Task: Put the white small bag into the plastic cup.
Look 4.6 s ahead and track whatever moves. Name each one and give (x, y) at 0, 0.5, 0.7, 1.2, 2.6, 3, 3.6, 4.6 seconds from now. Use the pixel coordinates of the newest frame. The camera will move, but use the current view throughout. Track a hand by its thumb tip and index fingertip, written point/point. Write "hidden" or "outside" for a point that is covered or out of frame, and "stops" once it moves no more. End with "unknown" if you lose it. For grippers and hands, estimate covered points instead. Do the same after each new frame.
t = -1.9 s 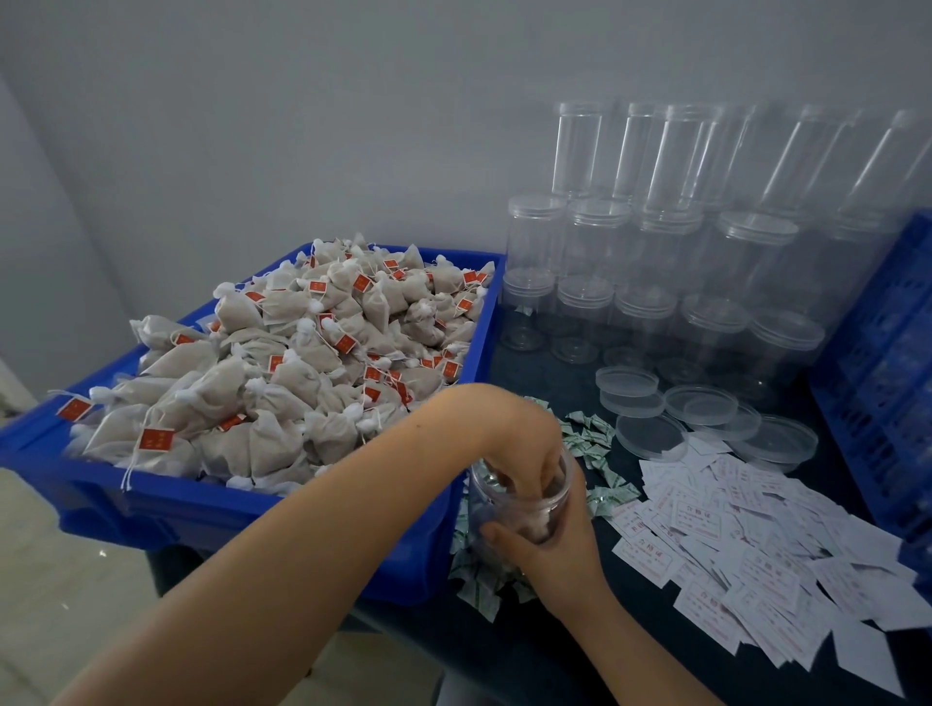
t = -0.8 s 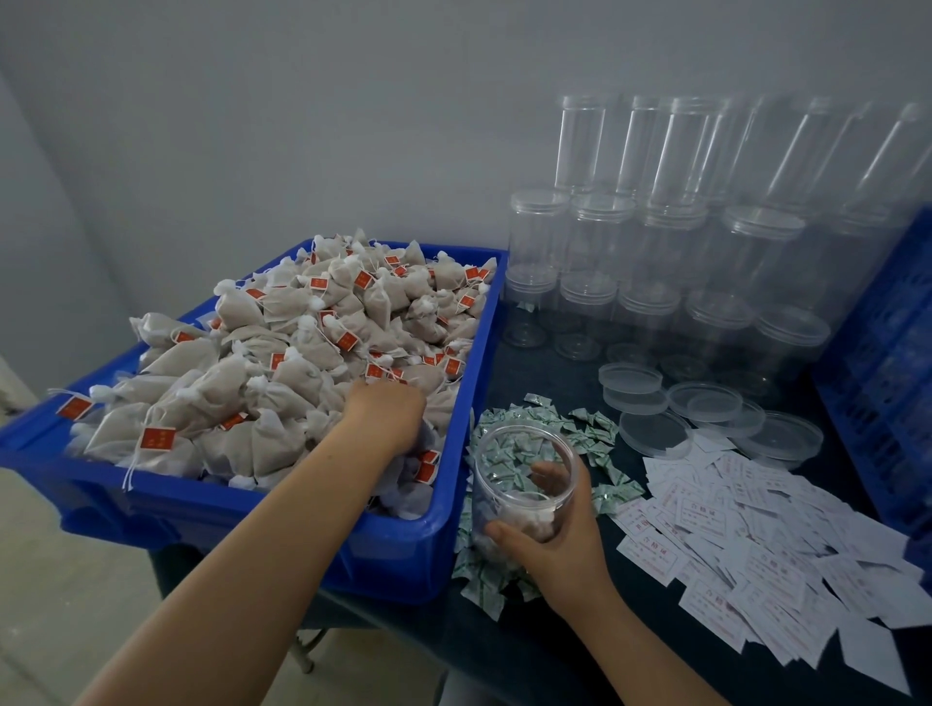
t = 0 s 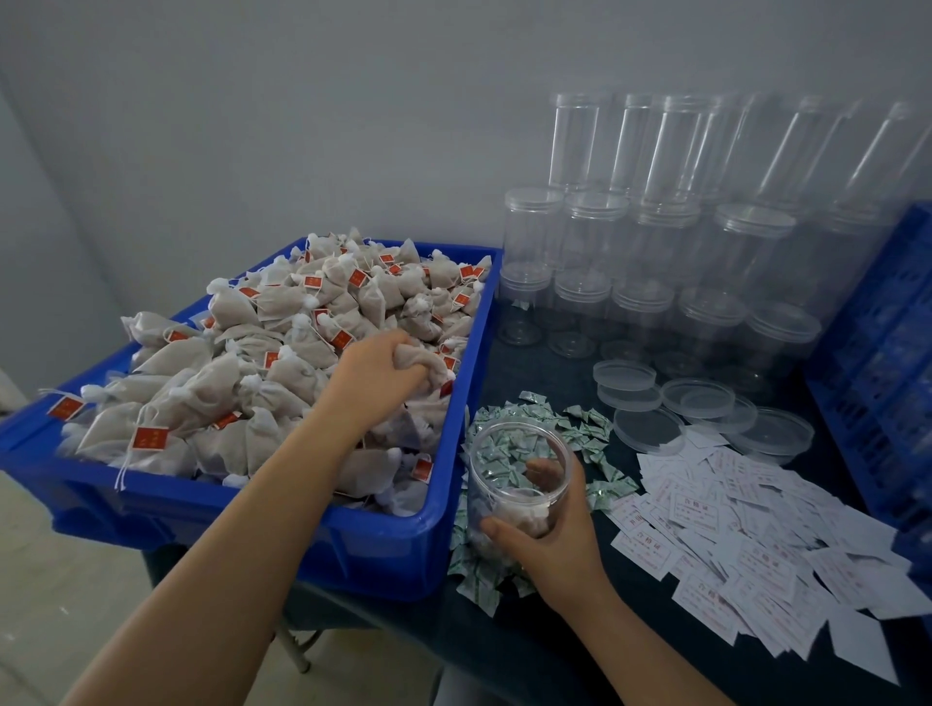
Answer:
clear plastic jar: (515, 488) (516, 487) (515, 490) (521, 508) (517, 490) stops
small white bag with red tag: (419, 365) (501, 372) (529, 416) (539, 495) (522, 502) stops
small white bag with red tag: hidden hidden hidden hidden (428, 411) (434, 403) (441, 395) (530, 374)
left hand: (427, 366)/(422, 370) (511, 367)/(508, 367) (533, 393)/(529, 392) (544, 440)/(552, 448) (438, 322)/(449, 304) (457, 405)/(463, 380) (442, 398)/(440, 382) (537, 380)/(546, 350)

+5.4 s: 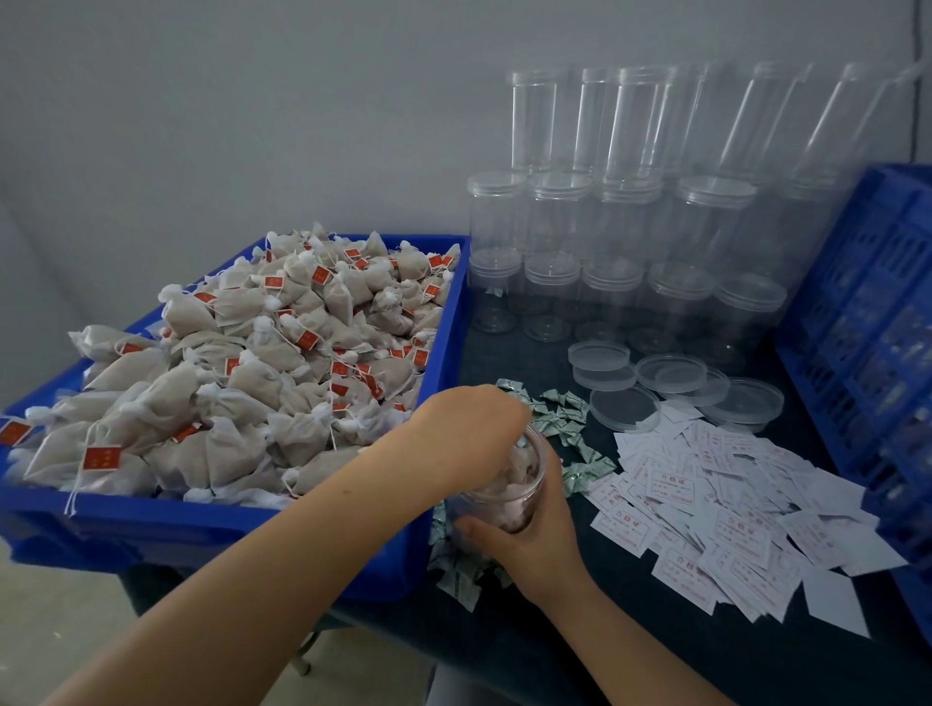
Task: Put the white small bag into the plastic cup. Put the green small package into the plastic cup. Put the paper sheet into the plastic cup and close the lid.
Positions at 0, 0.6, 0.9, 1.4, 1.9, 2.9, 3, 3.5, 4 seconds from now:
clear plastic jar: (498, 492) (490, 489) (492, 479) (493, 477) (491, 478) (575, 480) (593, 485) (788, 560) (792, 555)
small white bag with red tag: (517, 463) (492, 475) (492, 476) (493, 478) (490, 477) (589, 487) (608, 498) (783, 556) (785, 551)
small green and white packet: hidden hidden hidden hidden (517, 381) (576, 463) (604, 477) (810, 553) (814, 548)
left hand: (499, 432)/(504, 432) (541, 432)/(518, 443) (514, 376)/(517, 372) (478, 407)/(480, 406) (508, 370)/(516, 374) (587, 408)/(582, 419) (611, 384)/(604, 395) (644, 533)/(617, 490) (653, 499)/(631, 496)
right hand: (452, 514)/(505, 424) (451, 521)/(506, 431) (451, 528)/(507, 435) (448, 527)/(510, 432) (449, 528)/(508, 434) (526, 517)/(574, 423) (549, 533)/(593, 433) (729, 620)/(820, 522) (739, 617)/(819, 507)

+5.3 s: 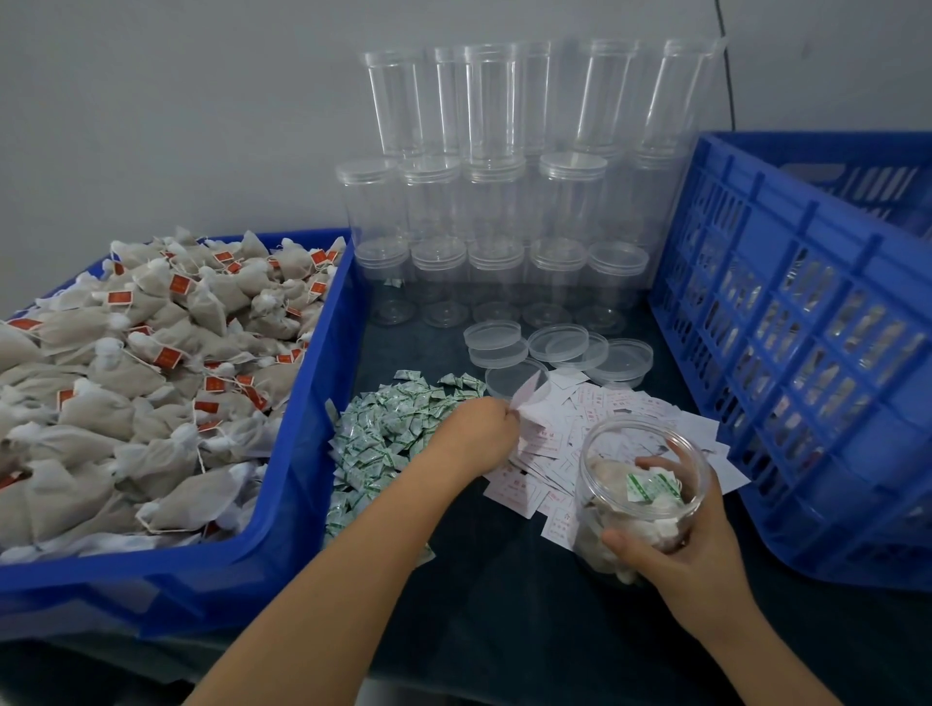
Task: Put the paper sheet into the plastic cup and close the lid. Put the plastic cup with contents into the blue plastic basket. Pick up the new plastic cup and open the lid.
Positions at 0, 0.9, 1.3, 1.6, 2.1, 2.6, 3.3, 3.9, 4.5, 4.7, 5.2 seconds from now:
clear plastic jar: (638, 495) (643, 504) (629, 503) (631, 500) (638, 449) (709, 392) outside outside outside stops
small green and white packet: (652, 485) (661, 487) (657, 494) (650, 492) (664, 443) hidden hidden hidden hidden hidden hidden
white paper slip with red print: (527, 400) (641, 460) (629, 480) (614, 477) (624, 429) (710, 359) hidden hidden hidden hidden hidden
left hand: (509, 409)/(508, 436) (622, 457)/(604, 494) (616, 473)/(568, 477) (644, 440)/(587, 414) (654, 549)/(623, 422) (725, 491)/(687, 357) (705, 381)/(690, 356) (686, 411)/(681, 395) (626, 379)/(620, 361) (556, 329)/(551, 311) (437, 291)/(437, 275)
right hand: (601, 554)/(657, 446) (601, 550)/(652, 445) (590, 559)/(643, 438) (589, 563)/(646, 445) (603, 521)/(654, 394) (713, 394)/(623, 261) outside outside/(923, 238) (743, 41)/outside (571, 87)/(600, 40) (453, 71)/outside

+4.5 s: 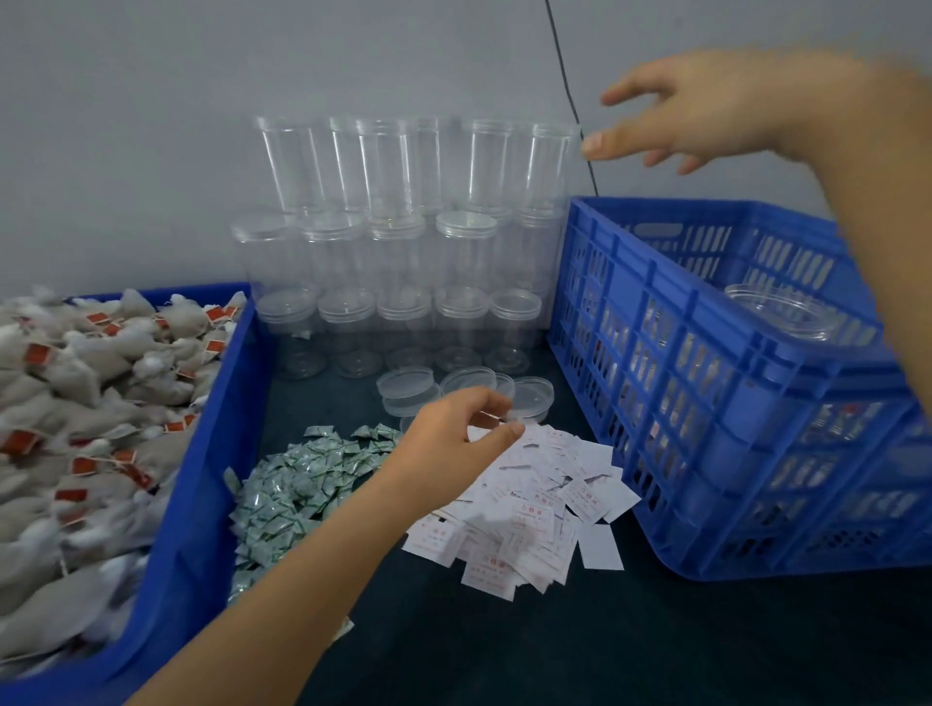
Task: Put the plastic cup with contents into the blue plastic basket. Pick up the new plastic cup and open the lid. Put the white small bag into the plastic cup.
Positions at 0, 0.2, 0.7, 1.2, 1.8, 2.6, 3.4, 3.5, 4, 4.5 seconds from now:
clear plastic jar: (389, 172) (389, 172) (389, 172) (389, 166) (352, 425) (416, 512) (401, 493) (391, 489) (375, 481) (370, 466)
clear round plastic lid: (382, 127) (382, 127) (382, 127) (390, 118) (410, 406) (442, 422) (482, 333) (457, 347) (469, 378) (462, 384)
left hand: (524, 422)/(520, 405) (458, 381)/(454, 364) (343, 350)/(344, 333) (340, 351)/(339, 334) (371, 465)/(363, 370) (441, 539)/(410, 429) (417, 543)/(370, 429) (413, 545)/(352, 427) (406, 531)/(335, 417) (417, 498)/(343, 413)
right hand: (580, 148)/(601, 102) (454, 170)/(478, 130) (352, 142)/(409, 83) (361, 142)/(398, 104) (364, 411)/(353, 400) (439, 440)/(408, 390) (469, 335)/(498, 308) (436, 357)/(476, 335) (441, 382)/(486, 366) (401, 354)/(425, 335)

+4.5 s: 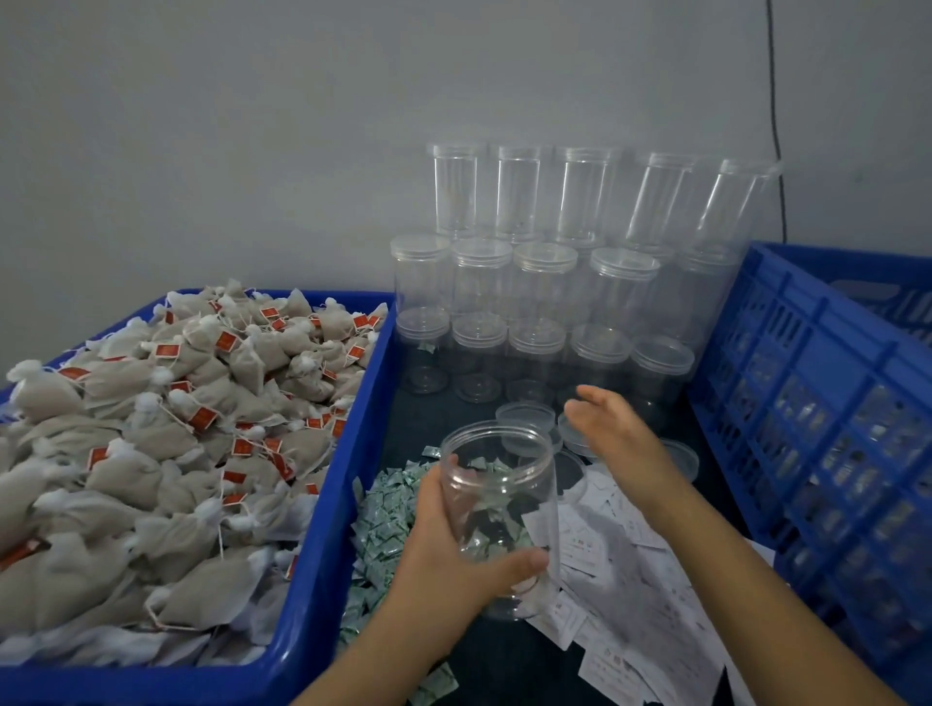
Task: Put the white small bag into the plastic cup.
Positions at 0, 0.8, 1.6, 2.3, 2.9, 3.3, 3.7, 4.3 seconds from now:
clear plastic jar: (501, 520) (443, 602) (446, 598) (448, 601) (458, 602) (453, 605) (448, 587) (449, 588)
small white bag with red tag: hidden hidden (286, 484) (473, 543) (449, 602) (450, 621) (452, 631) (453, 636)
left hand: (558, 579)/(481, 457) (303, 472)/(297, 416) (293, 484)/(270, 483) (498, 559)/(470, 522) (466, 535)/(451, 554) (475, 549)/(461, 563) (328, 433)/(334, 415) (314, 502)/(306, 498)
right hand: (550, 404)/(566, 380) (401, 697)/(456, 528) (397, 685)/(465, 521) (396, 651)/(448, 529) (403, 638)/(470, 513) (401, 644)/(468, 520) (396, 664)/(466, 515) (402, 667)/(473, 519)

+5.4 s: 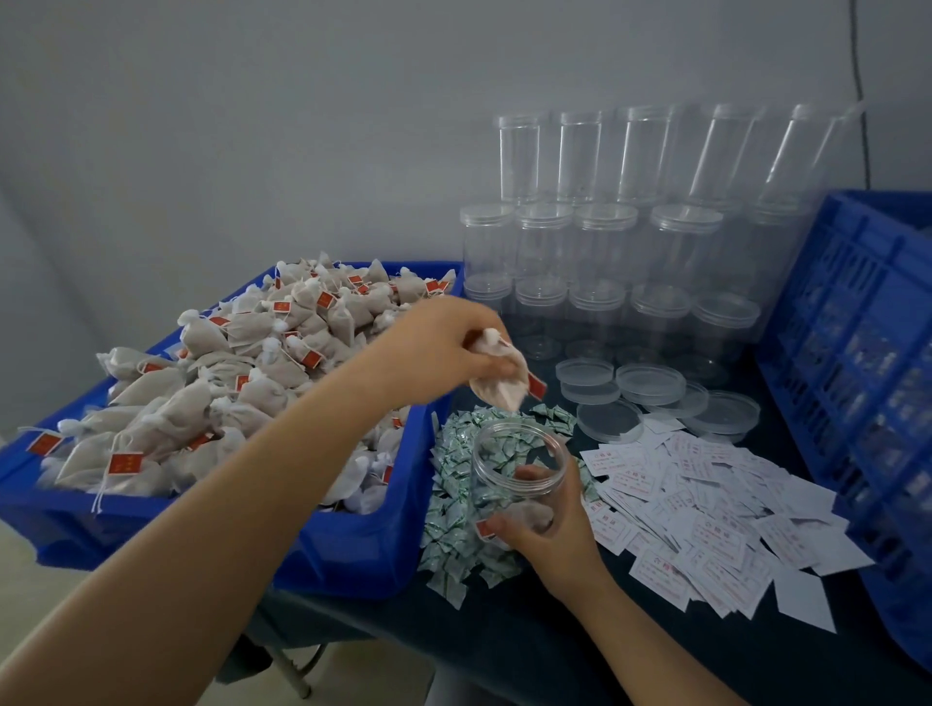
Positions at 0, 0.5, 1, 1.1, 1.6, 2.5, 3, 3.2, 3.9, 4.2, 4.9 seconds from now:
clear plastic jar: (517, 486) (519, 495) (517, 500) (516, 499) (515, 489) (515, 488) (515, 487) (514, 495) (517, 504) (517, 506) (514, 489)
small white bag with red tag: (498, 373) (526, 461) (520, 504) (519, 508) (513, 512) (506, 512) (509, 511) (510, 513) hidden hidden hidden
small white bag with red tag: hidden hidden hidden hidden hidden (317, 434) (486, 387) (527, 442) (534, 487) (525, 508) (521, 505)
left hand: (520, 369)/(512, 363) (522, 437)/(514, 446) (515, 479)/(498, 489) (508, 487)/(495, 493) (516, 410)/(501, 425) (317, 411)/(316, 406) (499, 375)/(499, 359) (533, 429)/(541, 413) (537, 468)/(548, 477) (543, 483)/(539, 500) (450, 365)/(454, 369)

